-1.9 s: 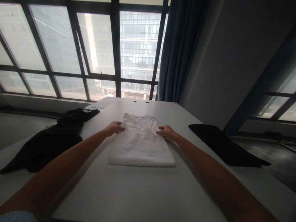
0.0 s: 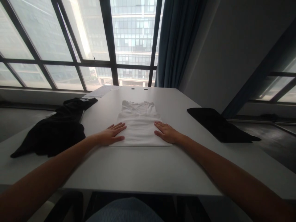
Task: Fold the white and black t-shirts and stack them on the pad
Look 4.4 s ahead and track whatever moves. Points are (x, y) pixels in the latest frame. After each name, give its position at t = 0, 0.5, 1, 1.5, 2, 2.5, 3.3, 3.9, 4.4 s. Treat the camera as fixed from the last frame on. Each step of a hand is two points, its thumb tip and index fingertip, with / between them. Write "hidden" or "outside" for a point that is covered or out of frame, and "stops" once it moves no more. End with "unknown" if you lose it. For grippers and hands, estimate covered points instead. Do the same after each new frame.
white t-shirt: (139, 123) (139, 123) (142, 132) (142, 135) stops
left hand: (124, 138)/(127, 127) (117, 137)/(118, 135) (116, 138)/(119, 139) (114, 127)/(117, 126) (121, 126)/(119, 125) (123, 121)/(122, 116) (129, 124)/(131, 119) (129, 133)/(132, 127) (115, 138)/(119, 136)
right hand: (154, 131)/(153, 125) (164, 134)/(161, 132) (167, 136)/(165, 137) (166, 129)/(164, 127) (160, 126)/(160, 126) (161, 123)/(162, 119) (158, 122)/(158, 115) (152, 129)/(151, 123) (172, 137)/(164, 132)

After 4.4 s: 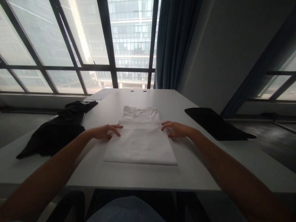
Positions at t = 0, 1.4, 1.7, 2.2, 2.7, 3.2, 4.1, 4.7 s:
white t-shirt: (141, 136) (141, 124) (141, 124) (140, 124) (140, 123) (141, 125) (141, 126) (141, 124)
right hand: (170, 137)/(162, 132) (161, 125)/(161, 124) (162, 122)/(159, 116) (158, 123)/(160, 119) (160, 128)/(160, 121) (159, 130)/(161, 127) (154, 115)/(156, 112) (141, 121)/(144, 116)

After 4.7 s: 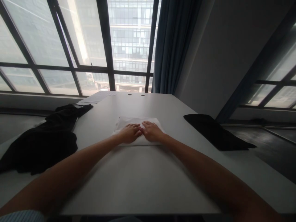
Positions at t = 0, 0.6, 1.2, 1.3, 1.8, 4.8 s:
white t-shirt: (139, 131) (139, 131) (139, 131) (141, 132) (140, 132) (231, 145)
left hand: (140, 131)/(141, 129) (135, 126)/(132, 121) (131, 126)/(129, 120) (137, 132)/(136, 126) (122, 132)/(121, 127) unknown
right hand: (140, 129)/(143, 123) (143, 128)/(146, 122) (152, 124)/(159, 120) (151, 126)/(159, 120) (152, 123)/(154, 123) (162, 136)/(160, 131)

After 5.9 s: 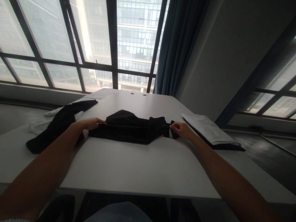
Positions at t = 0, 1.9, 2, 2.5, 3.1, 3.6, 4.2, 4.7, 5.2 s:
black Nike t-shirt: (132, 128) (141, 113) (140, 116) (140, 129) (136, 138) (133, 143) (134, 143) (136, 143) (132, 131)
right hand: (170, 125)/(171, 128) (193, 114)/(192, 113) (190, 117)/(189, 117) (188, 119)/(187, 117) (188, 124)/(188, 120) (175, 125)/(178, 129) (179, 113)/(180, 114) (164, 122)/(164, 120) (163, 116)/(166, 115)

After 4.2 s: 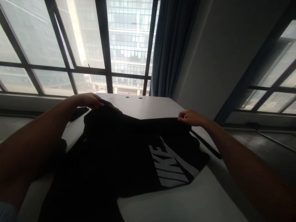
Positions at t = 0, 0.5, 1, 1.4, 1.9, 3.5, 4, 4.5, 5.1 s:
black Nike t-shirt: (129, 157) (132, 155) (128, 138) (130, 129) (128, 131) (129, 133) (129, 135) (129, 140) (131, 141)
left hand: (104, 104)/(102, 104) (121, 129)/(118, 121) (115, 123)/(113, 118) (114, 117)/(112, 114) (102, 138)/(98, 132) (83, 132)/(81, 132) unknown
right hand: (178, 118)/(178, 120) (162, 129)/(162, 125) (161, 121)/(164, 119) (163, 123)/(167, 121) (174, 136)/(172, 128) (179, 125)/(180, 128) (177, 136)/(180, 135) (185, 142)/(187, 140) (187, 144)/(191, 141)

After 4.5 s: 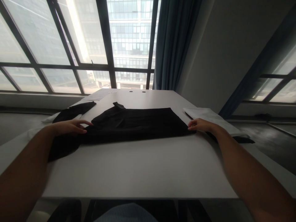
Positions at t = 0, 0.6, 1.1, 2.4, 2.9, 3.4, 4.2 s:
black Nike t-shirt: (135, 125) (137, 126) (138, 126) (142, 125) stops
left hand: (87, 131)/(91, 125) (90, 138)/(93, 131) (91, 138)/(93, 130) (109, 124)/(112, 119) (120, 117)/(118, 114) (136, 133)/(135, 124) (103, 136)/(104, 130)
right hand: (187, 130)/(189, 128) (188, 131)/(193, 129) (192, 135)/(196, 131) (170, 126)/(170, 120) (160, 128)/(160, 122) (149, 136)/(148, 126) (179, 132)/(179, 129)

